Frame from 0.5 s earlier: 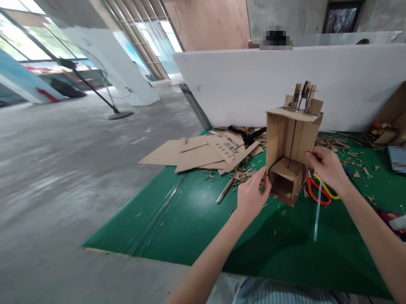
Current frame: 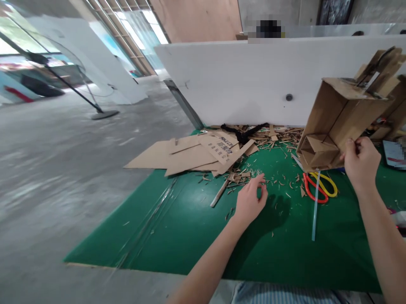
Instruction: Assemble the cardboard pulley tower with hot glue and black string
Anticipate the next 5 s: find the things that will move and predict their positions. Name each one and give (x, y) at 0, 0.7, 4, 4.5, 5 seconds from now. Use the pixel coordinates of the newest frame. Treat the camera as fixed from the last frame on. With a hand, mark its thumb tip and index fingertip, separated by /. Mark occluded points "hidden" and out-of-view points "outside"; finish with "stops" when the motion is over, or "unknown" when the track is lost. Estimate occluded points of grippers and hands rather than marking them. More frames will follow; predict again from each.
cardboard pulley tower: (343, 118) (309, 148) (253, 163) (246, 143) (240, 123)
blue hot glue gun: hidden hidden (325, 160) (333, 153) (329, 155)
left hand: (262, 188)/(264, 176) (278, 189)/(268, 162) (236, 142)/(254, 147) unknown
right hand: (348, 140)/(350, 149) (324, 157)/(328, 166) (336, 171)/(336, 161) (334, 157)/(347, 145) (312, 159)/(312, 160)

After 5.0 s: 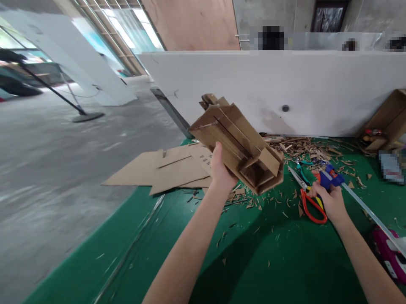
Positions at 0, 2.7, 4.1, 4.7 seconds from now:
cardboard pulley tower: (235, 144) (280, 153) stops
blue hot glue gun: (330, 177) (288, 180) (290, 184) (291, 185)
left hand: (217, 141)/(235, 138) (288, 167)/(271, 141) (289, 162)/(272, 139) (290, 161)/(271, 139)
right hand: (313, 182)/(312, 181) (277, 185)/(277, 187) (280, 189)/(283, 192) (280, 190)/(283, 196)

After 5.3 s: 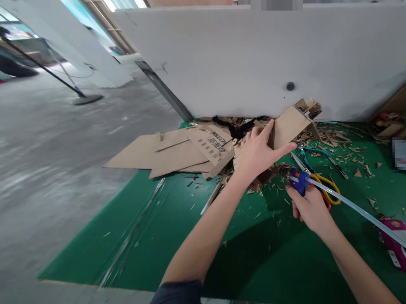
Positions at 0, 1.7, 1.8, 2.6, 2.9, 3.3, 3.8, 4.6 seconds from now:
blue hot glue gun: (299, 181) (296, 173) (293, 169) (288, 161) (288, 161) (289, 165) (290, 173) (291, 170)
left hand: (295, 144)/(273, 120) (256, 145)/(265, 122) (264, 150)/(267, 122) (266, 153)/(265, 121) (268, 153)/(267, 122) (263, 151)/(263, 121) (262, 149)/(262, 120) (255, 148)/(261, 122)
right hand: (286, 187)/(288, 198) (277, 180)/(285, 195) (276, 175)/(283, 192) (273, 165)/(277, 177) (273, 164)/(278, 177) (274, 170)/(278, 184) (276, 178)/(280, 194) (276, 175)/(280, 194)

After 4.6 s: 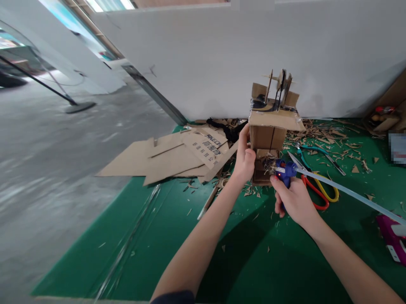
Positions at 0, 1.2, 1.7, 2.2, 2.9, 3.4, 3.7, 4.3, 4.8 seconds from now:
cardboard pulley tower: (270, 133) hidden hidden (255, 160) (253, 157) (251, 157) (258, 153) (252, 128) (258, 122)
blue hot glue gun: (285, 171) (304, 188) (317, 186) (348, 183) (310, 172) (329, 175) (333, 176) (332, 181) (299, 197)
right hand: (269, 177)/(274, 195) (283, 192)/(279, 194) (298, 185)/(293, 186) (331, 174)/(323, 173) (293, 175)/(296, 171) (304, 173)/(309, 169) (306, 173)/(309, 169) (310, 174)/(309, 171) (286, 201)/(292, 199)

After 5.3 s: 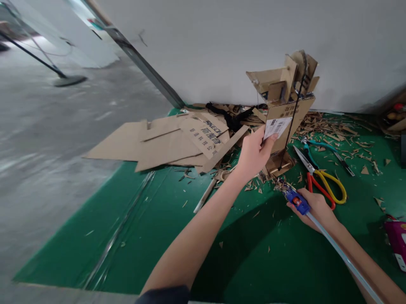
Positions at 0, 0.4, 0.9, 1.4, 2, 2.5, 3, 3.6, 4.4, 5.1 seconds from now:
cardboard pulley tower: (284, 117) (294, 118) (303, 120) (304, 121) (290, 116) (281, 111) (275, 107) (282, 108) (305, 122) (310, 126)
left hand: (275, 135)/(278, 130) (283, 141)/(283, 142) (285, 143)/(285, 150) (285, 144)/(288, 145) (279, 137)/(282, 132) (273, 132)/(276, 122) (272, 130)/(275, 117) (274, 133)/(276, 127) (283, 147)/(288, 142) (285, 149)/(288, 149)
right hand: (289, 205)/(293, 199) (288, 205)/(292, 200) (286, 203)/(291, 199) (285, 202)/(291, 200) (290, 207)/(298, 207) (291, 209)/(299, 207) (290, 209)/(300, 207) (289, 207)/(292, 200) (283, 205)/(290, 203) (283, 202)/(285, 193)

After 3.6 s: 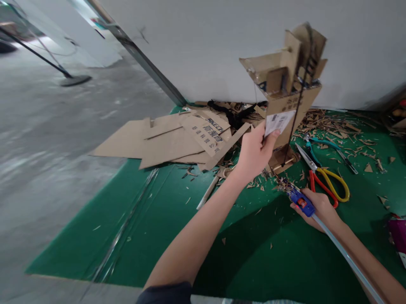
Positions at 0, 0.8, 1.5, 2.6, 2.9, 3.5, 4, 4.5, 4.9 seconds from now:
cardboard pulley tower: (287, 105) (310, 119) (316, 123) (284, 102) (284, 102) (279, 98) (271, 95) (264, 91) (258, 93)
blue hot glue gun: (301, 202) (296, 201) (295, 199) (311, 191) (311, 191) (312, 192) stops
left hand: (278, 131)/(280, 125) (288, 144)/(292, 140) (289, 147)/(292, 147) (274, 128)/(279, 118) (273, 128)/(277, 117) (269, 126)/(272, 116) (265, 123)/(267, 111) (263, 120)/(263, 105) (258, 119)/(258, 106)
right hand: (293, 206)/(296, 199) (287, 203)/(294, 202) (287, 201)/(288, 192) (303, 191)/(306, 192) (302, 192)/(306, 193) (302, 193)/(308, 196) (303, 191)/(308, 196) (303, 193)/(310, 197) (304, 194)/(311, 199)

